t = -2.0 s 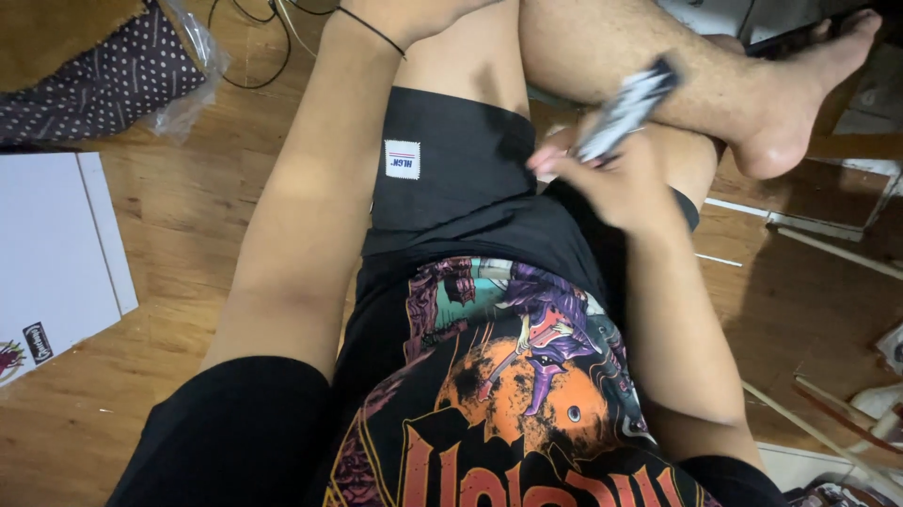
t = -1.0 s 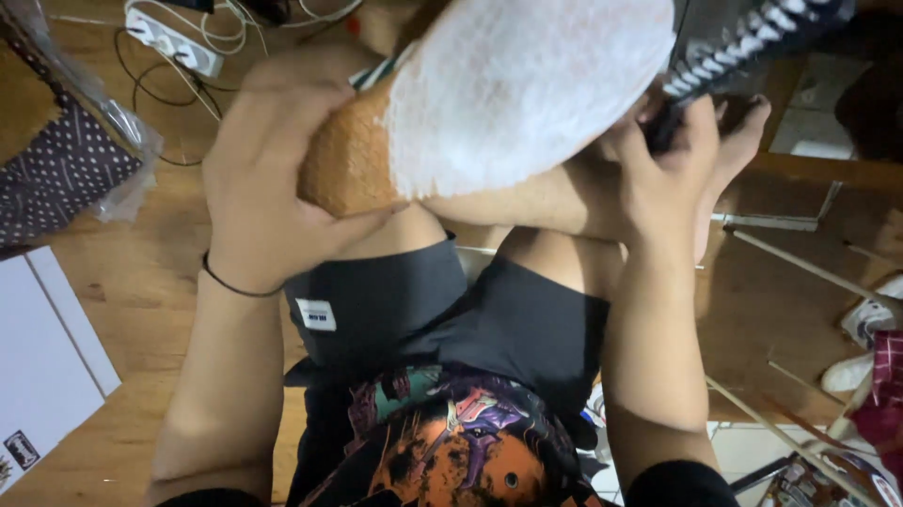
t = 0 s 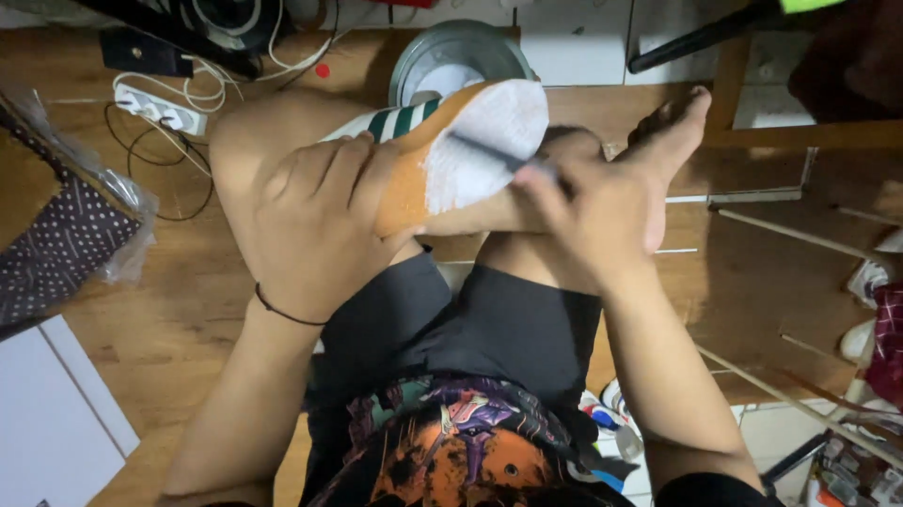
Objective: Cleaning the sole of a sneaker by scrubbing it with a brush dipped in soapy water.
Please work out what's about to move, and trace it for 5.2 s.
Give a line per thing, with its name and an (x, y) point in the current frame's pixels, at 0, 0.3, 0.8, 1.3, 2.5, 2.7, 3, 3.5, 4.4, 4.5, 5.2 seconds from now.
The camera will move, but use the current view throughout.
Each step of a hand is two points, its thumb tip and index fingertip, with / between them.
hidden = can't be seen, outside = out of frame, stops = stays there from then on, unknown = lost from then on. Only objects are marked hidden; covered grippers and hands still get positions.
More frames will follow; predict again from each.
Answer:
white sneaker with green stripes and gum sole: (423, 158) (392, 170) (372, 165) (373, 158) (381, 165) (383, 165) (386, 157) (386, 161) (383, 161) (378, 154) (380, 150)
black scrubbing brush: (529, 168) (529, 163) (502, 153) (499, 141) (474, 139) (466, 175) (491, 121) (523, 115) (499, 170) (537, 117) (521, 128)
left hand: (381, 201)/(385, 155) (389, 230)/(328, 163) (362, 221)/(318, 169) (359, 220)/(320, 164) (362, 223)/(329, 168) (364, 224)/(323, 167) (369, 219)/(328, 163) (373, 219)/(329, 162) (353, 219)/(323, 161) (355, 217)/(323, 158) (360, 210)/(326, 160)
right hand: (528, 171)/(549, 155) (524, 174)/(548, 170) (502, 167)/(532, 169) (500, 159)/(535, 163) (470, 162)/(502, 138) (472, 170)/(484, 145) (489, 145)/(522, 134) (506, 145)/(538, 140) (508, 157)/(529, 155) (517, 143)/(541, 145) (514, 145)/(530, 140)

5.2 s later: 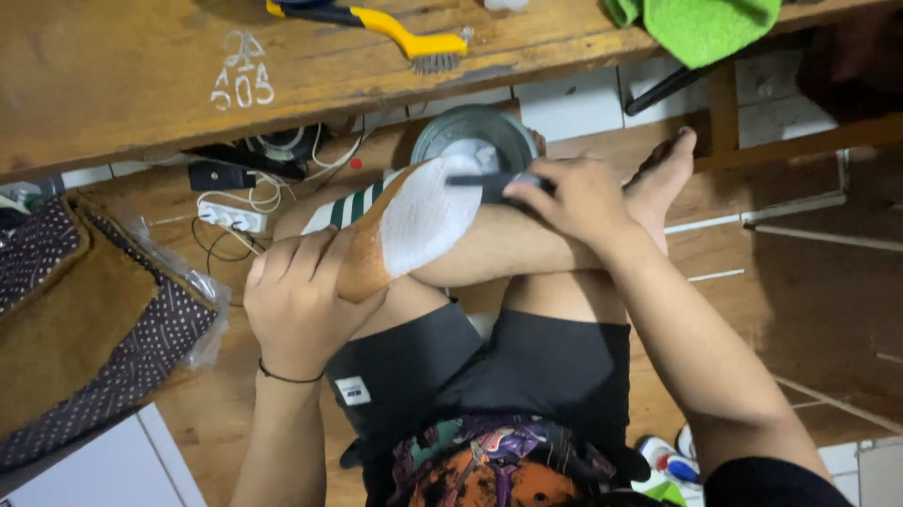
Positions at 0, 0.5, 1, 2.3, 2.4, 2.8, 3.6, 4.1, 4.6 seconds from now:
black scrubbing brush: (514, 182) (522, 178) (530, 164) (505, 200) (533, 151) (519, 185) (509, 200) (508, 192) (524, 159)
right hand: (509, 197)/(524, 190) (507, 194)/(524, 190) (506, 181)/(518, 179) (493, 199)/(513, 189) (507, 179)/(529, 174) (506, 189)/(524, 182) (497, 200)/(515, 192) (503, 191)/(524, 181) (516, 177)/(538, 167)

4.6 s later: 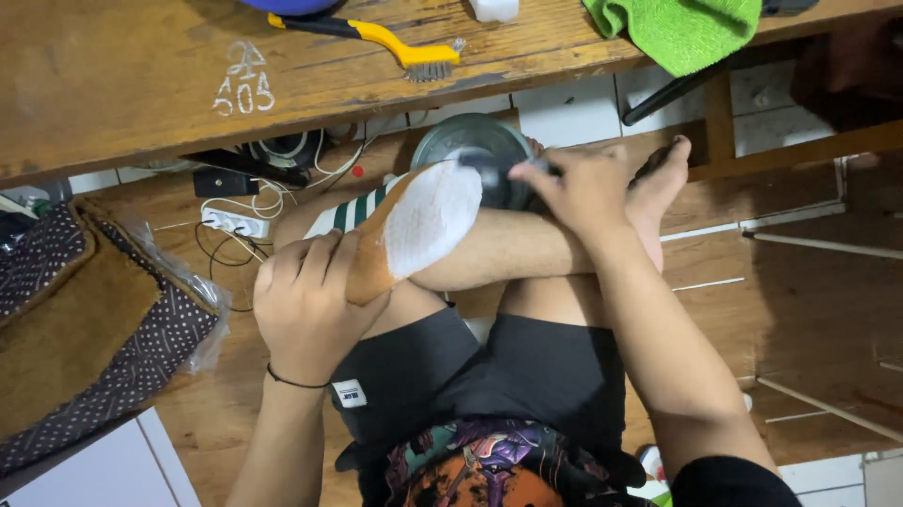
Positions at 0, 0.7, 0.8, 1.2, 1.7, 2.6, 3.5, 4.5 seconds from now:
black scrubbing brush: (519, 165) (504, 203) (503, 204) (510, 194) (466, 251) (480, 198) (461, 231) (476, 207)
right hand: (511, 183)/(534, 173) (491, 215)/(519, 202) (496, 218)/(524, 201) (517, 199)/(523, 179) (483, 267)/(467, 249) (488, 234)/(482, 218) (481, 251)/(467, 237) (479, 238)/(473, 229)

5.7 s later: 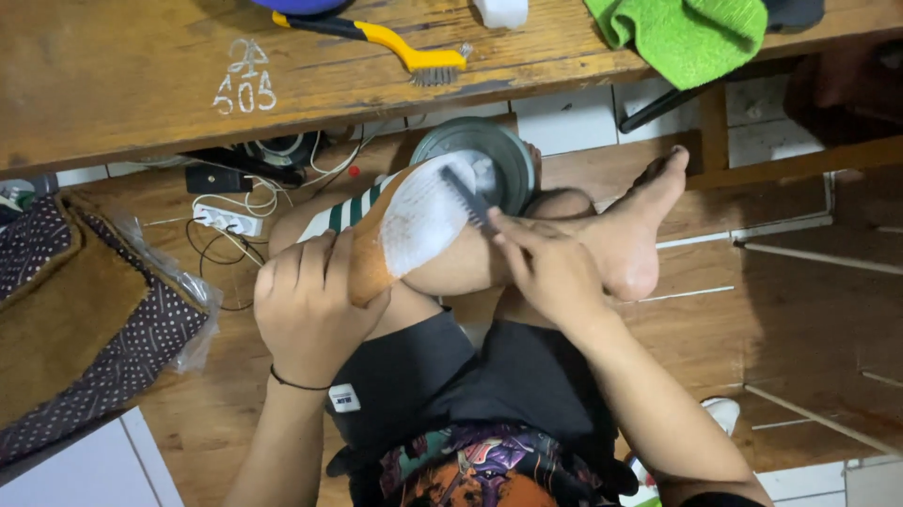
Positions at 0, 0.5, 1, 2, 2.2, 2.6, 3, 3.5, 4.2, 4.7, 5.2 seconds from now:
black scrubbing brush: (484, 221) (493, 225) (461, 267) (486, 236) (484, 236) (479, 239) (483, 228) (464, 218) (476, 212) (445, 266) (456, 244)
left hand: (384, 269)/(347, 232) (394, 271)/(350, 230) (393, 272)/(349, 230) (376, 271)/(332, 227) (373, 271)/(329, 228) (378, 271)/(334, 229) (380, 268)/(336, 231) (382, 266)/(341, 232) stops
right hand: (490, 249)/(483, 238) (503, 251)/(502, 246) (491, 279)/(491, 267) (512, 265)/(503, 247) (503, 267)/(506, 252) (502, 247)/(496, 234) (494, 250)/(486, 241) (463, 248)/(461, 235) (476, 249)/(472, 230) (468, 273)/(465, 265) (471, 264)/(458, 244)

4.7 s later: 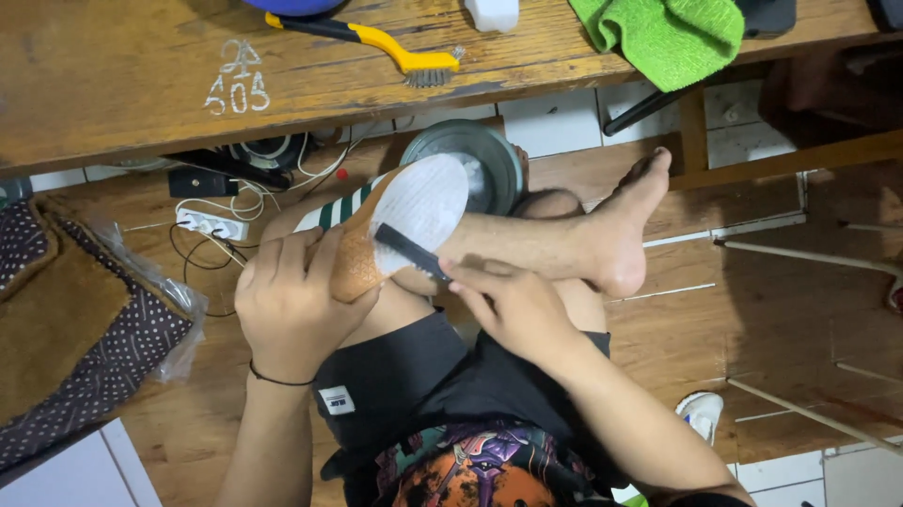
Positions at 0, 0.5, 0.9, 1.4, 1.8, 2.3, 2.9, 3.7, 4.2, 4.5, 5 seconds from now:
black scrubbing brush: (437, 268) (448, 246) (465, 215) (441, 231) (470, 183) (477, 166) (458, 200) (503, 208) (450, 239) (446, 232) (444, 228)
left hand: (378, 268)/(337, 233) (378, 266)/(340, 230) (377, 264)/(335, 225) (377, 261)/(328, 210) (375, 266)/(332, 219) (377, 261)/(337, 231) stops
right hand: (461, 274)/(456, 267) (464, 265)/(450, 245) (477, 234)/(470, 220) (470, 233)/(447, 224) (484, 197)/(465, 203) (495, 199)/(478, 196) (474, 206)/(453, 212) (517, 203)/(507, 208) (479, 224)/(468, 230) (474, 212)/(461, 220) (478, 220)/(458, 222)

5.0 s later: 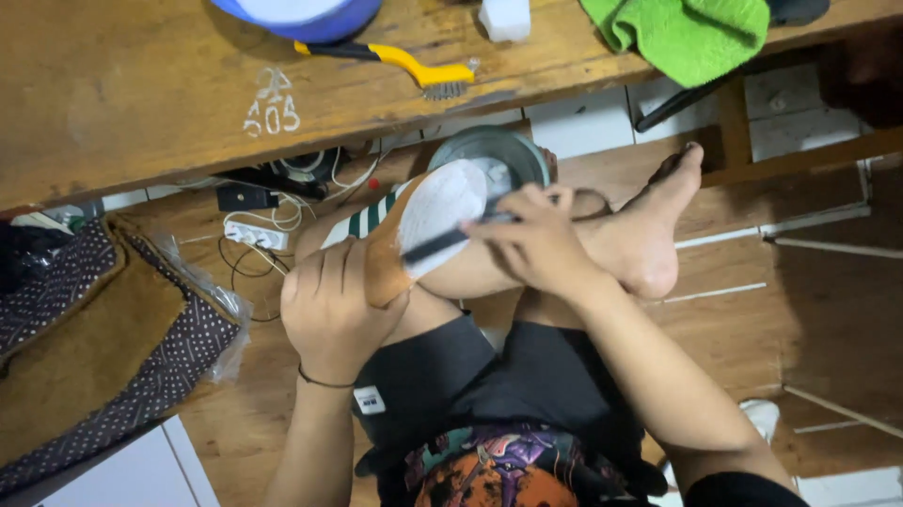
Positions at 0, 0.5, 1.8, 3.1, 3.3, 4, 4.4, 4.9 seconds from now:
black scrubbing brush: (467, 232) (491, 198) (486, 216) (530, 167) (484, 213) (500, 187) (467, 221) (489, 218)
right hand: (501, 224)/(481, 226) (505, 216)/(486, 211) (510, 209)/(506, 214) (523, 173)/(535, 170) (492, 202)/(496, 202) (490, 199)/(502, 199) (472, 214)/(482, 216) (496, 210)/(504, 208)

